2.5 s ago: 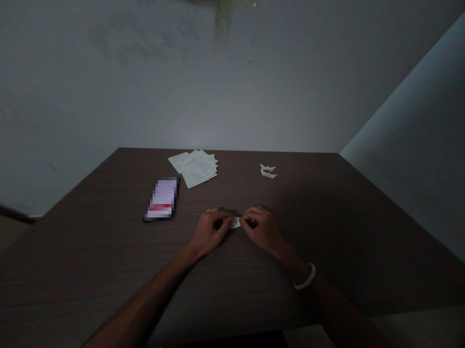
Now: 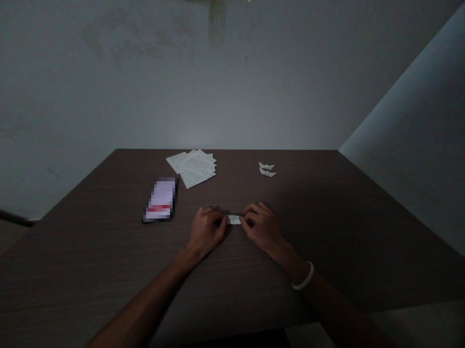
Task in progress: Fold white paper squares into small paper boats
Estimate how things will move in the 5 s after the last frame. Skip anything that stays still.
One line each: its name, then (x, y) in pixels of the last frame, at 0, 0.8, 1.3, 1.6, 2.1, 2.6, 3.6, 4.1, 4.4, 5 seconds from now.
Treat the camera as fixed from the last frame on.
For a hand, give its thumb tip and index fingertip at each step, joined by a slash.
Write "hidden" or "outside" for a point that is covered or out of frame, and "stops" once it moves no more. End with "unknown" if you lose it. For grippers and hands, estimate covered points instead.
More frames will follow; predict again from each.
left hand: (226, 218)/(225, 224) (228, 219)/(224, 227) (227, 218)/(223, 229) (228, 221)/(222, 225) (229, 222)/(228, 218) (232, 225)/(234, 223) (230, 221)/(234, 225) (230, 218)/(233, 220) (226, 218)/(231, 216) (226, 218)/(229, 220)
right hand: (242, 217)/(244, 225) (243, 216)/(244, 222) (243, 215)/(244, 220) (243, 215)/(245, 222) (240, 219)/(241, 225) (239, 223)/(241, 229) (239, 222)/(236, 220) (240, 222)/(238, 224) (245, 217)/(242, 220) (245, 217)/(243, 220)

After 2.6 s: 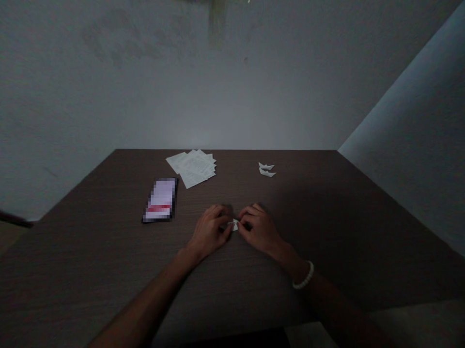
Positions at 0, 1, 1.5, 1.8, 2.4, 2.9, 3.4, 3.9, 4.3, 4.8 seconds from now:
small white paper boat: (235, 224) (233, 223) (233, 222) (233, 217) (235, 217) (234, 216) (256, 194) (265, 180) stops
left hand: (232, 225)/(234, 223) (230, 221)/(234, 226) (230, 218)/(233, 220) (226, 218)/(231, 216) (226, 218)/(229, 220) (227, 215)/(229, 214) (223, 215)/(227, 215) stops
right hand: (239, 223)/(241, 229) (239, 222)/(236, 220) (240, 222)/(238, 224) (245, 217)/(242, 220) (245, 217)/(243, 220) (245, 217)/(243, 219) (270, 197)/(266, 197) (275, 181)/(272, 182) (275, 179)/(272, 179) (277, 177)/(273, 176)

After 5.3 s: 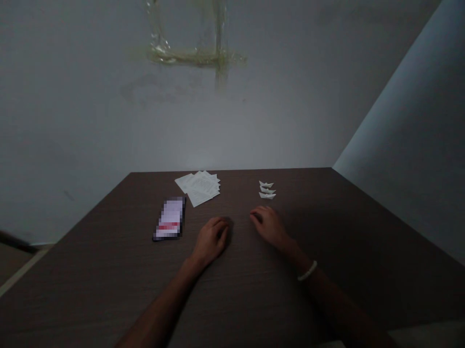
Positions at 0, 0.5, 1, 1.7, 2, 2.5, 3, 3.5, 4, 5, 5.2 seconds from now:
white paper square: (201, 189) (201, 189) (204, 184) (205, 183) (206, 183) (229, 203) (235, 215) (235, 219) (232, 225) (236, 231) (236, 233)
left hand: (227, 229)/(231, 227) (213, 202)/(214, 198) (212, 191)/(202, 190) (209, 189)/(204, 193) (206, 190)/(206, 194) (225, 216)/(227, 217) (229, 231)/(234, 228) (230, 231)/(233, 232) (223, 225)/(222, 216) (228, 229)/(229, 216) (229, 230)/(232, 217)
right hand: (251, 216)/(249, 215) (247, 223)/(245, 218) (247, 223)/(246, 218) (247, 224)/(245, 218) (248, 223)/(246, 218) (251, 221)/(248, 213) (247, 226)/(243, 226) (248, 229)/(243, 230) (247, 234)/(241, 235) (248, 223)/(246, 211) (245, 226)/(245, 212)

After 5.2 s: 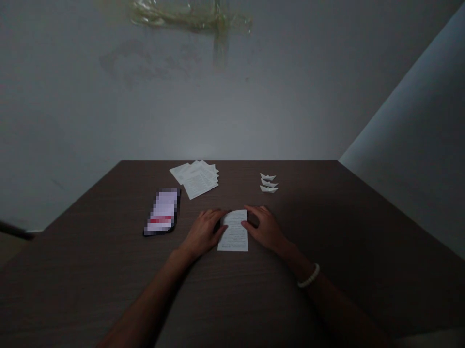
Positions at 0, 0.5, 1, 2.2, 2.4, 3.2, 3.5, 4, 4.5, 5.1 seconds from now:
white paper square: (233, 231) (236, 233) (237, 233) (240, 233) (241, 233) (240, 235) (241, 236) (241, 236) (241, 226) (236, 222)
left hand: (226, 226)/(229, 212) (225, 226)/(226, 207) (234, 237)/(231, 209) (237, 247)/(240, 223) (236, 247)/(241, 229) (238, 247)/(241, 225) (237, 247)/(240, 229) (238, 247)/(238, 237) (235, 231)/(229, 219) (231, 217)/(229, 217)
right hand: (243, 222)/(244, 207) (245, 222)/(243, 205) (246, 219)/(245, 218) (255, 217)/(247, 220) (249, 218)/(246, 222) (244, 232)/(242, 225) (244, 231)/(243, 227) (243, 235)/(241, 227) (244, 225)/(245, 224) (241, 221)/(242, 220)

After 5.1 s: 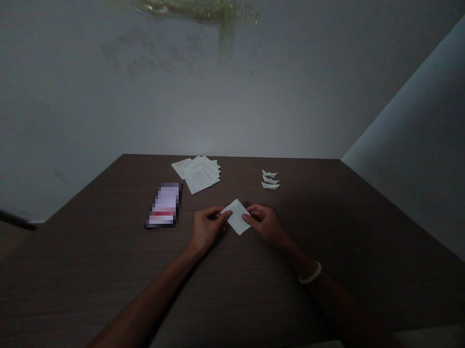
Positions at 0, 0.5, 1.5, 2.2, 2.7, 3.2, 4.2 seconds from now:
white paper square: (238, 217) (241, 224) (245, 225) stops
right hand: (242, 216)/(244, 215) (245, 213)/(242, 209) (248, 210)/(247, 207) (248, 210)/(248, 208) (249, 211)/(248, 208) (249, 211)/(249, 210) (251, 208)/(244, 209)

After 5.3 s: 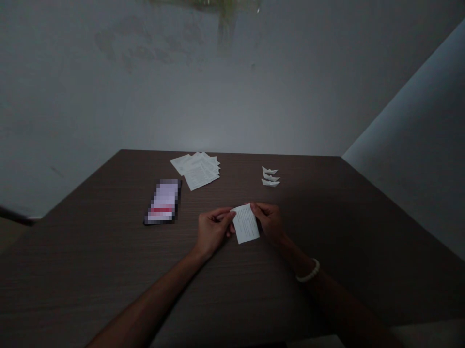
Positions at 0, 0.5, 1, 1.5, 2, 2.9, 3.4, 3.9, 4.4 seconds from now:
left hand: (236, 212)/(236, 211) (238, 213)/(239, 213) (242, 215)/(241, 217) (240, 214)/(240, 223) (240, 214)/(241, 220) stops

